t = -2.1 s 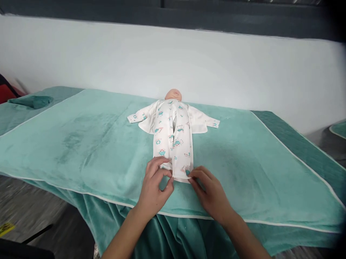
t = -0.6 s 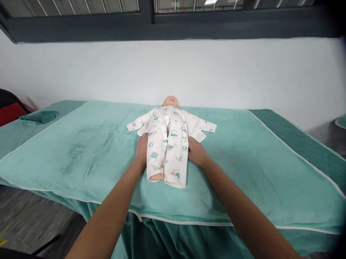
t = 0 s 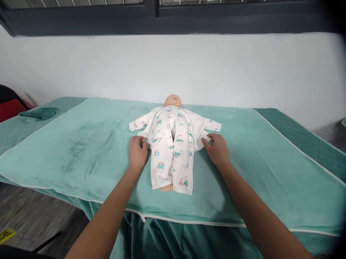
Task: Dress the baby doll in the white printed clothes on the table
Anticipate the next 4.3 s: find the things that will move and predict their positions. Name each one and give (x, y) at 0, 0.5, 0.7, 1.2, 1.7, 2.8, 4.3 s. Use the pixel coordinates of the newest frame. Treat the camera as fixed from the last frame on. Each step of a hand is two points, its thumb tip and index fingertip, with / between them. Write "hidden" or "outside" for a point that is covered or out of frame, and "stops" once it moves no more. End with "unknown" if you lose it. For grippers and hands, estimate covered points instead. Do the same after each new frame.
white printed baby shirt: (173, 117) (173, 117) (172, 117) (172, 120) (167, 124) (174, 127) (172, 127)
left hand: (145, 143)/(146, 140) (143, 137)/(139, 133) (142, 136)/(139, 133) (143, 135)/(139, 131) (140, 129)/(141, 126) (173, 138)/(175, 127) (171, 102)/(172, 104)
right hand: (203, 140)/(205, 138) (211, 131)/(211, 133) (211, 121)/(210, 123) (176, 106)/(177, 112) (157, 117)/(156, 115) (178, 106)/(178, 107) (174, 102)/(173, 106)

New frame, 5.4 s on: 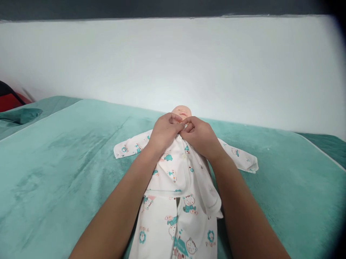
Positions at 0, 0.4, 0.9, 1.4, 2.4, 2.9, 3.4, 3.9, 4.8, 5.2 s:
left hand: (185, 126)/(183, 122) (185, 125)/(180, 118) (181, 127)/(184, 125) (179, 141)/(181, 145) (183, 142)/(184, 145) (185, 141)/(184, 143) (185, 140)/(184, 143) (187, 141)/(185, 139) (185, 142)/(185, 141) (187, 149)/(179, 161)
right hand: (182, 131)/(181, 128) (185, 125)/(184, 124) (187, 127)/(188, 122) (181, 150)/(188, 150) (191, 142)/(190, 143) (191, 142)/(189, 143) (190, 143)/(188, 142) (183, 150)/(185, 144) (182, 154)/(185, 143) (189, 168)/(202, 177)

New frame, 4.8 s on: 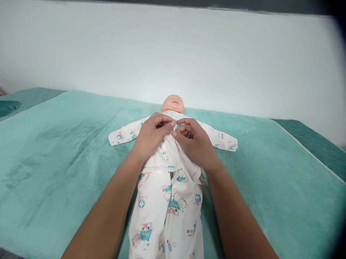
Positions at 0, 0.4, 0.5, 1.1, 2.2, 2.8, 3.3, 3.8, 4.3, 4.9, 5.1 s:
left hand: (176, 122)/(175, 123) (177, 128)/(170, 139) (178, 135)/(171, 144) (179, 139)/(176, 142) (179, 142)/(175, 142) (178, 139)/(177, 136) (180, 142)/(177, 135) (179, 142)/(177, 137) (180, 143)/(179, 140) (180, 144)/(170, 146) (175, 146)/(168, 145)
right hand: (173, 133)/(175, 124) (179, 144)/(190, 150) (181, 142)/(189, 151) (179, 134)/(183, 147) (178, 136)/(184, 151) (177, 148)/(179, 143) (173, 151)/(179, 141) (172, 152)/(176, 139) (179, 140)/(176, 135) (179, 138)/(177, 133) (179, 138)/(177, 133)

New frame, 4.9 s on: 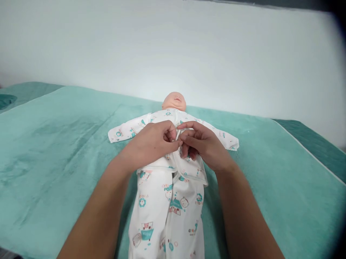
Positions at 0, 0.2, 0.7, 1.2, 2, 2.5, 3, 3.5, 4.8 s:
left hand: (182, 142)/(171, 144) (177, 144)/(170, 143) (173, 147)/(172, 142) (175, 143)/(170, 139) (179, 146)/(177, 143) (148, 139)/(146, 139) (142, 178)/(143, 175) (129, 172)/(134, 163) (109, 131)/(110, 123)
right hand: (181, 136)/(179, 131) (181, 136)/(179, 131) (180, 136)/(178, 132) (180, 136)/(175, 131) (181, 135)/(176, 130) (195, 126)/(192, 125) (173, 178)/(159, 168) (182, 179)/(175, 175) (225, 162)/(223, 147)

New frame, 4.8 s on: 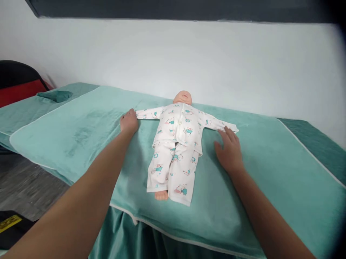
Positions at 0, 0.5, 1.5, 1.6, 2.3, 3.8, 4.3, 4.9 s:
white printed baby pants: (174, 170) (172, 167) (164, 174) (175, 172) stops
left hand: (133, 116)/(133, 112) (131, 137)/(130, 131) (130, 138)/(131, 133) (130, 138)/(131, 133) (140, 130)/(142, 129) outside unknown
right hand: (217, 142)/(218, 132) (163, 199)/(162, 189) (164, 208)/(162, 212) (193, 161)/(195, 158) (201, 126)/(197, 131) unknown

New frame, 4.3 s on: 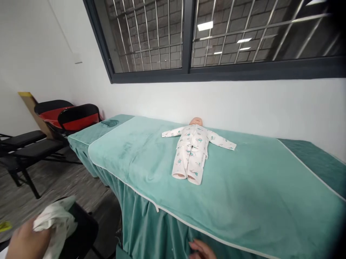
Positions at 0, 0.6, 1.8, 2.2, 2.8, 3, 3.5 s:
bundle of off-white clothes: (88, 229) (163, 187) (255, 167) stops

